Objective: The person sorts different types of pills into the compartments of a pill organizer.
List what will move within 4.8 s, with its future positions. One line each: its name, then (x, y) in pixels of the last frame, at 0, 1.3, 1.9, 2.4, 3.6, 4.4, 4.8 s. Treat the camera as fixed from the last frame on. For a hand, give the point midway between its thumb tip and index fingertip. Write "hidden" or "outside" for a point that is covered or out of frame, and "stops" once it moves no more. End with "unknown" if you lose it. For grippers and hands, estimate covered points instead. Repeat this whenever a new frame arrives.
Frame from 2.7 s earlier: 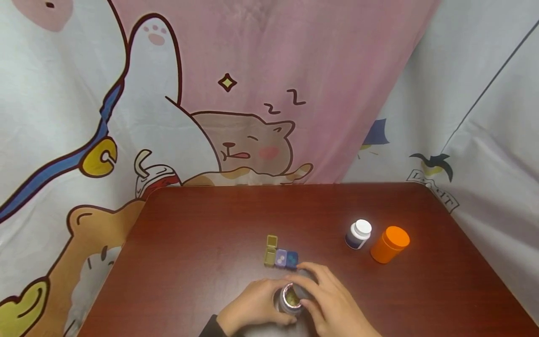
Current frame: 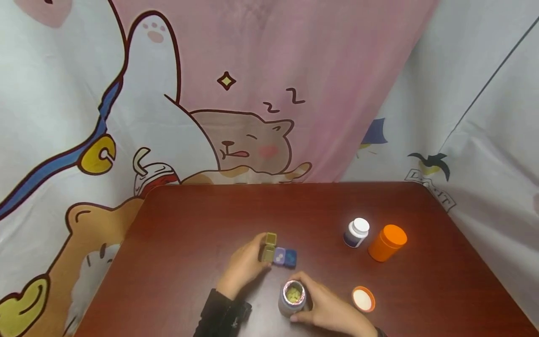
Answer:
gray pill bottle: (292, 298) (284, 246) (281, 244) (279, 244) (285, 246) (291, 272) (291, 281)
three-compartment pill organizer: (280, 256) (268, 250) (267, 251) (266, 251) (268, 251) (279, 249) (279, 250)
right hand: (287, 308) (287, 247) (286, 244) (285, 242) (288, 248) (293, 277) (289, 287)

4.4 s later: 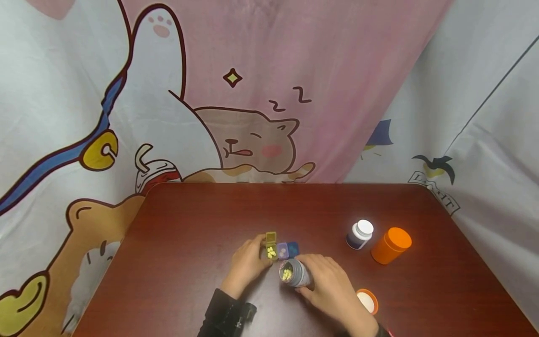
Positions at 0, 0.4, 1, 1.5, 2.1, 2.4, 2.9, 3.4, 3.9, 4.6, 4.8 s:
gray pill bottle: (295, 273) (295, 282) stops
gray bottle cap with orange inside: (367, 301) (367, 301) (367, 301) (367, 301) (367, 301) (367, 301) (368, 301) (369, 301) (368, 304) (364, 300) (355, 295)
left hand: (269, 253) (268, 253) (268, 254) (268, 253) (263, 251) (256, 251) (286, 285) (304, 290) (302, 292) stops
right hand: (296, 278) (293, 289) (293, 291) (293, 293) (292, 291) (297, 290) (334, 293) (361, 300) (362, 312) (355, 300) (348, 297)

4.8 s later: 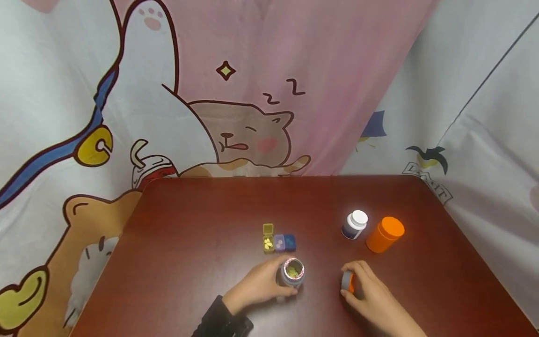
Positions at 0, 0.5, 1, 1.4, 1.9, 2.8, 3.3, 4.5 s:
gray bottle cap with orange inside: (349, 283) (318, 273) (299, 274) (295, 270) stops
right hand: (342, 285) (313, 275) (295, 277) (291, 274) stops

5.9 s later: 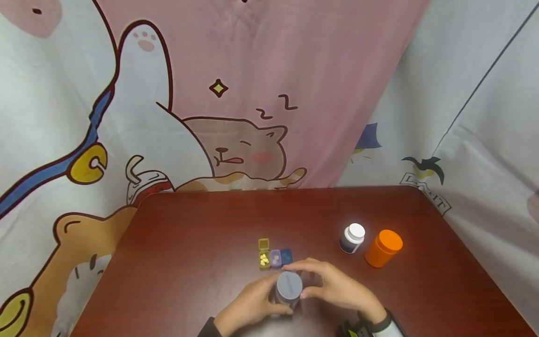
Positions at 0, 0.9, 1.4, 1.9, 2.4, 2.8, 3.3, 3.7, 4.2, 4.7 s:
gray bottle cap with orange inside: (289, 286) (289, 285) (289, 284) (289, 285) (289, 285) (286, 280) (283, 275) (283, 278) stops
left hand: (293, 299) (294, 297) (293, 299) (294, 297) (291, 297) (291, 292) (285, 287) stops
right hand: (290, 287) (284, 291) (285, 294) (282, 292) (284, 288) (280, 286) (275, 283) (278, 285) (278, 285) (265, 286)

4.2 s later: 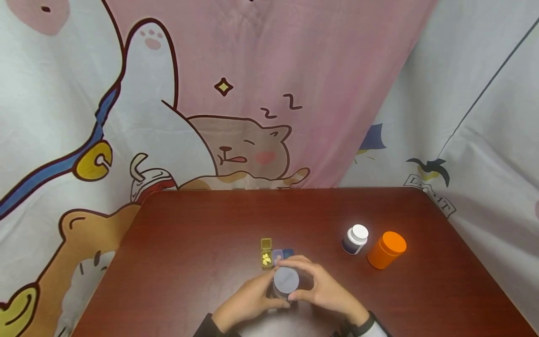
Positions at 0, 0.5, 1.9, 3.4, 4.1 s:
gray bottle cap with orange inside: (286, 280) (284, 281) (286, 279) (287, 276) (292, 271)
right hand: (280, 284) (268, 285) (280, 284) (279, 282) (285, 278)

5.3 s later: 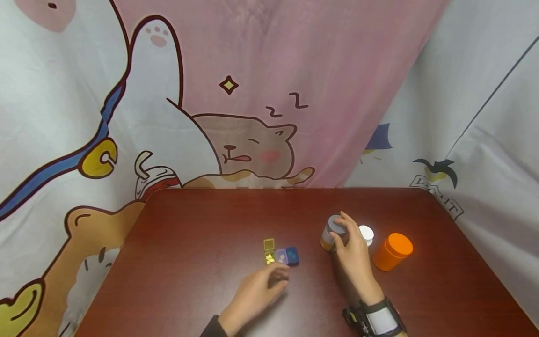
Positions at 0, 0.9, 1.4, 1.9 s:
left hand: (288, 280) (266, 264) (266, 258) unknown
right hand: (335, 230) (277, 249) (267, 262) unknown

